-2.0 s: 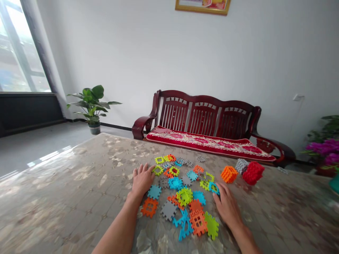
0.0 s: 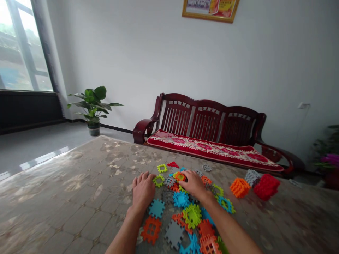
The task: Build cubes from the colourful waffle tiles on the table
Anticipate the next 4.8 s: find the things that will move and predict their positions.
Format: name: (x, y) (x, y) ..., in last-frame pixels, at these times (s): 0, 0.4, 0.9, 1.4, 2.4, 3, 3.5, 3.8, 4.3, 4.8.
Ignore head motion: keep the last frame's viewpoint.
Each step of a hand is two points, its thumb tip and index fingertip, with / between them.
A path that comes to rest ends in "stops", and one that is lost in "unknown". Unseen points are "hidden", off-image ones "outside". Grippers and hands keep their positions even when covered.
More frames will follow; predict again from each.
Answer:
orange waffle tile: (180, 177) (181, 177) (200, 178) (217, 181) (250, 181) (211, 182) stops
green frame waffle tile: (192, 215) (192, 215) (192, 215) (192, 215) (192, 215) (192, 215) (192, 215) (192, 215) (197, 213) (196, 203)
left hand: (150, 183)/(155, 176) (151, 182)/(155, 176) (151, 182)/(155, 176) (151, 181)/(155, 176) (151, 181)/(154, 175) (152, 181)/(155, 176) (163, 187)/(168, 179) (159, 184)/(162, 180) (148, 182)/(154, 177) (147, 182)/(153, 176)
right hand: (181, 181)/(180, 175) (182, 181)/(182, 169) (200, 183)/(203, 170) (217, 183)/(221, 176) (247, 181)/(255, 177) (213, 185)/(213, 176) (184, 211)/(179, 197) (195, 197)/(192, 196) (199, 196)/(197, 189) (201, 195)/(198, 192)

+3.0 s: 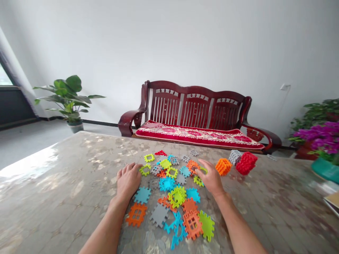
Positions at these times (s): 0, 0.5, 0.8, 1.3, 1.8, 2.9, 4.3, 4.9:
green frame waffle tile: (177, 196) (177, 196) (177, 196) (182, 194) (182, 185) (177, 190) stops
left hand: (138, 172)/(142, 166) (150, 175)/(155, 167) (145, 173)/(148, 170) (133, 173)/(141, 167) (133, 173)/(139, 166) (134, 173)/(139, 165) stops
right hand: (197, 168)/(197, 160) (170, 194)/(164, 183) (180, 181)/(178, 180) (184, 179)/(182, 173) (187, 178)/(184, 176) (190, 172)/(186, 167) (202, 169)/(197, 167) (220, 174)/(219, 174)

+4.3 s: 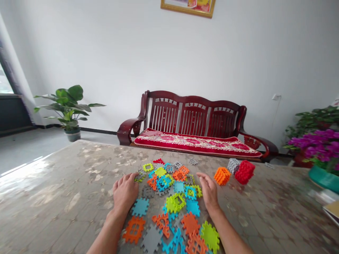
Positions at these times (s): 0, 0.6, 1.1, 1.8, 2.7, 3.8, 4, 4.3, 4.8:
orange waffle cube: (222, 176) (222, 176) (222, 176) (221, 170) (219, 163) stops
left hand: (133, 183)/(138, 175) (134, 181)/(138, 174) (134, 181)/(138, 174) (135, 181)/(137, 174) (135, 181)/(137, 174) (138, 182)/(142, 174) (139, 183)/(143, 174) stops
right hand: (201, 178)/(197, 176) (219, 184)/(218, 184) (218, 181)/(235, 176) (218, 174)/(228, 173) (216, 168)/(225, 165) (212, 186)/(214, 178) (211, 186)/(213, 179) (211, 185)/(212, 177) (205, 196)/(200, 186)

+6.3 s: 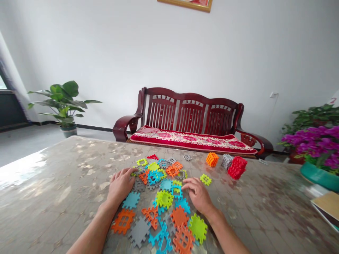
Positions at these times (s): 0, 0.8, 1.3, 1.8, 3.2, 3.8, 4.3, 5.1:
green window waffle tile: (177, 186) (178, 185) (184, 184) (190, 183) (206, 178) stops
right hand: (191, 189)/(182, 190) (180, 192)/(177, 184) (185, 189)/(184, 178) (188, 189)/(188, 175) (205, 181)/(209, 169) (203, 178)/(203, 172) (174, 200)/(167, 187) (173, 194)/(165, 189)

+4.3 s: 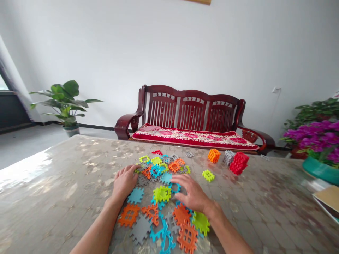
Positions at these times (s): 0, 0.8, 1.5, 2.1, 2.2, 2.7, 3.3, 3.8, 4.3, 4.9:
green frame waffle tile: (163, 193) (172, 188) (191, 181) (210, 173) (209, 173) (207, 174) (207, 175) (207, 175) hidden hidden
solid green waffle tile: (160, 195) (160, 195) (160, 195) (160, 195) (160, 195) (160, 195) (159, 192) (169, 182) (208, 172) (210, 173)
right hand: (178, 195)/(170, 182) (176, 189)/(168, 184) (193, 186)/(191, 173) (209, 173)/(214, 166) (208, 174)/(215, 166) (205, 174)/(208, 165) (160, 201)/(155, 185) (169, 188)/(167, 171) (207, 172)/(211, 164) (190, 182)/(186, 181)

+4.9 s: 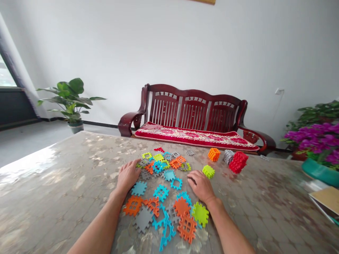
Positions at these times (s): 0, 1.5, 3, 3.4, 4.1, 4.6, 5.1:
solid green waffle tile: (200, 214) hidden (196, 179) (200, 172) (208, 170) (212, 168) (215, 168)
pile of colourful waffle tiles: (163, 190) (164, 169) (166, 173) stops
left hand: (138, 167)/(140, 160) (171, 189)/(166, 173) (143, 164)/(141, 160) stops
right hand: (190, 178)/(187, 177) (181, 183)/(181, 169) (194, 182)/(192, 172) (199, 176)/(198, 165) (205, 173)/(212, 160) (211, 172)/(219, 163) (213, 169)/(219, 161)

